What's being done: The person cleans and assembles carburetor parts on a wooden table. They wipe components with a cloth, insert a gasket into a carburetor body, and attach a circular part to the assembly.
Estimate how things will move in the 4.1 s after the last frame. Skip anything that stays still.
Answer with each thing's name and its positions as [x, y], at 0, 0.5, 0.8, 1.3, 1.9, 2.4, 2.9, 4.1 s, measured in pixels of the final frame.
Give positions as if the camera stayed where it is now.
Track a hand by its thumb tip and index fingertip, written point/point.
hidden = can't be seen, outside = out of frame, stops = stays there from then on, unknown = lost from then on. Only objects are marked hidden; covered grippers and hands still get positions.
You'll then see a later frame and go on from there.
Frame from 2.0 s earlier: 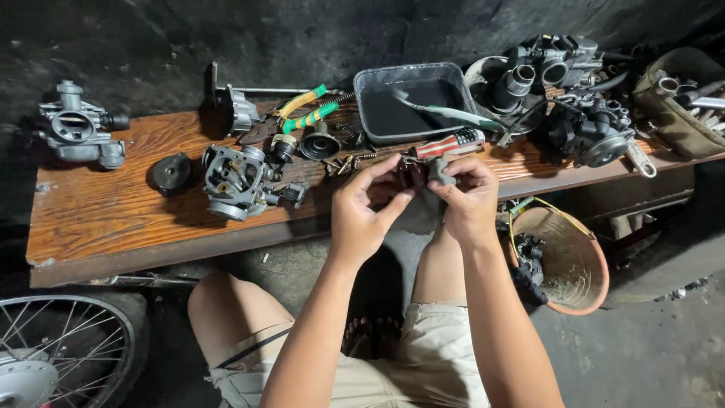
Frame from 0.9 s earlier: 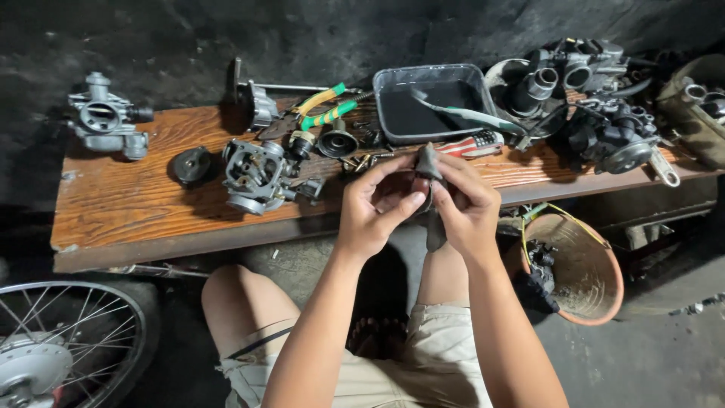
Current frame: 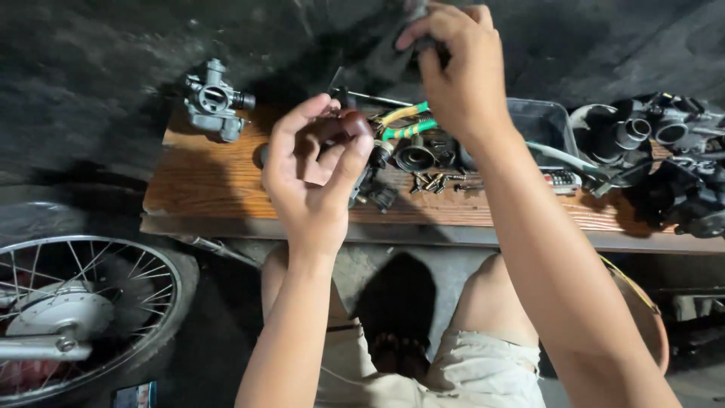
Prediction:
gray cloth rag: [406, 34] [371, 105] [407, 102] stops
brown plastic carburetor float: [349, 125] [395, 163] [438, 180] [508, 231] [528, 205] stops
left hand: [365, 148]/[326, 106] [412, 179]/[386, 137] [453, 198]/[429, 154] [503, 265]/[500, 235] [432, 183]/[442, 176] [420, 141]/[430, 146] [403, 125]/[413, 128] [440, 161]/[437, 168]
right hand: [430, 57]/[404, 49] [399, 117]/[377, 91] [466, 173]/[458, 156] [509, 232]/[500, 226] [502, 200]/[518, 203] [496, 198]/[514, 200] [503, 203]/[521, 197] [497, 200]/[514, 201]

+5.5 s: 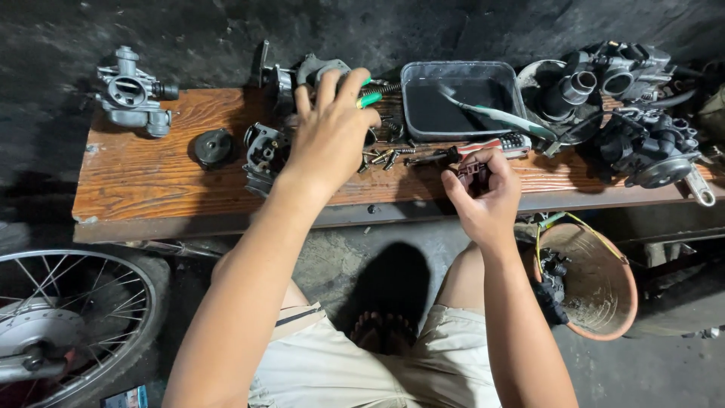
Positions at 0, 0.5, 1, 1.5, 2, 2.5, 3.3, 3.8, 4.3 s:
round black diaphragm slide: [369, 136] [357, 96] [381, 100] [373, 104] stops
left hand: [358, 125]/[369, 126] [341, 78]/[348, 77] [366, 70]/[368, 83] [327, 122]/[309, 112] [309, 131]/[304, 120] [368, 135]/[377, 141] [363, 139]/[362, 142] [366, 137]/[366, 148] [362, 106]/[346, 109]

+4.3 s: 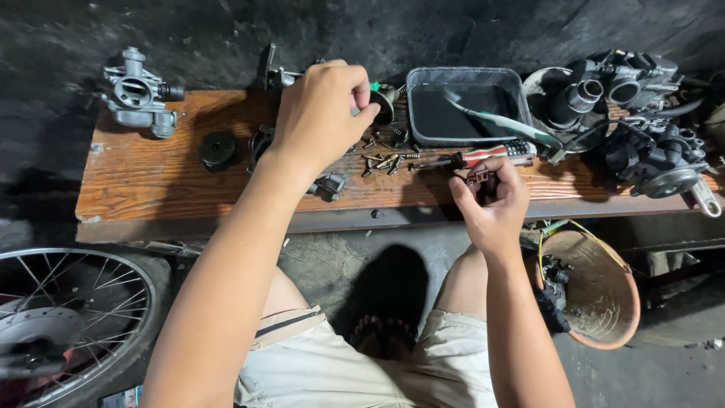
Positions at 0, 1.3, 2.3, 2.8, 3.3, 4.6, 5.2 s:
open silver carburetor body: [262, 147] [271, 169] [202, 182] [254, 165] [276, 157] hidden [259, 153]
left hand: [369, 109]/[353, 112] [309, 176]/[234, 136] [210, 190]/[164, 169] [277, 177]/[239, 151] [301, 162]/[266, 144] [303, 125]/[298, 114] [324, 129]/[327, 131]
right hand: [456, 183]/[474, 177] [487, 175]/[479, 169] [471, 179]/[470, 173] [471, 183]/[472, 175] [455, 181]/[465, 174] [462, 183]/[471, 176] [462, 182]/[471, 175]

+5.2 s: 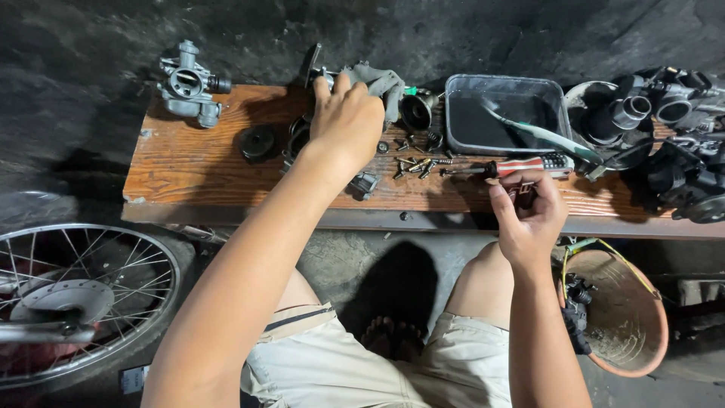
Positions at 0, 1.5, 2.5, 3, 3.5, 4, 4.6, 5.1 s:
left hand: [363, 126]/[365, 129] [395, 152]/[398, 153] [384, 149]/[397, 155] [382, 146]/[395, 154] [382, 145]/[405, 138] [391, 137]/[405, 137] [415, 85]/[419, 92] [396, 93]/[405, 104]

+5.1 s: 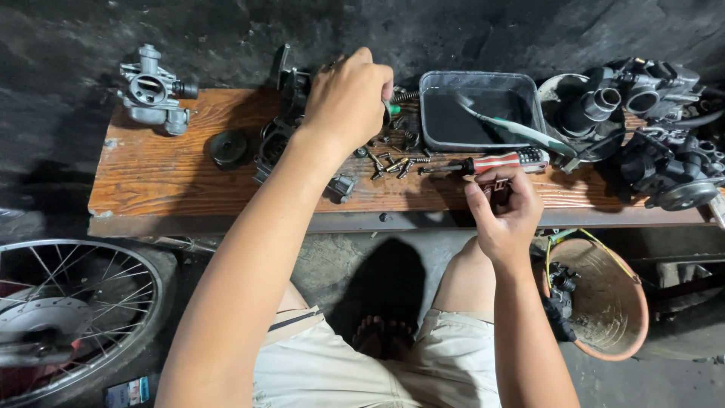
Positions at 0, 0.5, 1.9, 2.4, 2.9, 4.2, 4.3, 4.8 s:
left hand: [369, 94]/[379, 104] [391, 107]/[389, 110] [400, 129]/[401, 119] [412, 162]/[422, 167] [394, 152]/[405, 154] [381, 148]/[394, 154] [378, 138]/[388, 140] [358, 143]/[372, 146]
right hand: [473, 188]/[483, 181] [474, 189]/[484, 183] [497, 195]/[497, 184] [494, 187]/[492, 183] [490, 187]/[489, 183] [480, 187]/[483, 184] stops

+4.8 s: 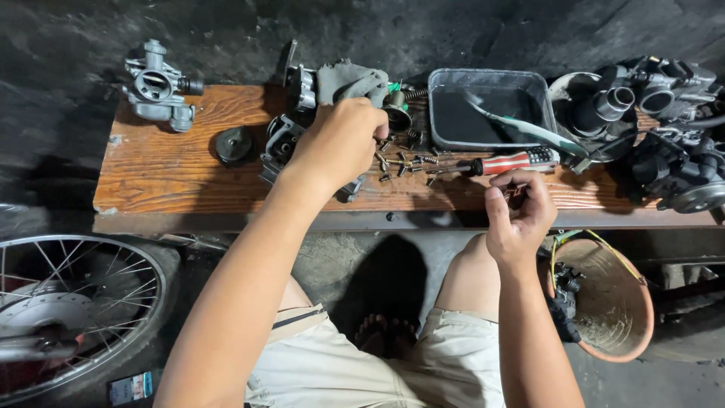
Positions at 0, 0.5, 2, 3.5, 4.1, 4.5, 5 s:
brown plastic carburetor float: [514, 196] [513, 197] [515, 195] [500, 194] [419, 129] [317, 104] [208, 100]
left hand: [368, 141]/[381, 144] [379, 149]/[386, 153] [247, 159]/[255, 148] [301, 166]/[257, 152] [322, 172]/[274, 141] [286, 174]/[240, 137] [217, 105]/[213, 94]
right hand: [489, 188]/[492, 185] [485, 188]/[490, 185] [512, 194]/[521, 176] [473, 190]/[495, 165] [388, 125]/[407, 114] [304, 131]/[301, 42] [255, 125]/[235, 30]

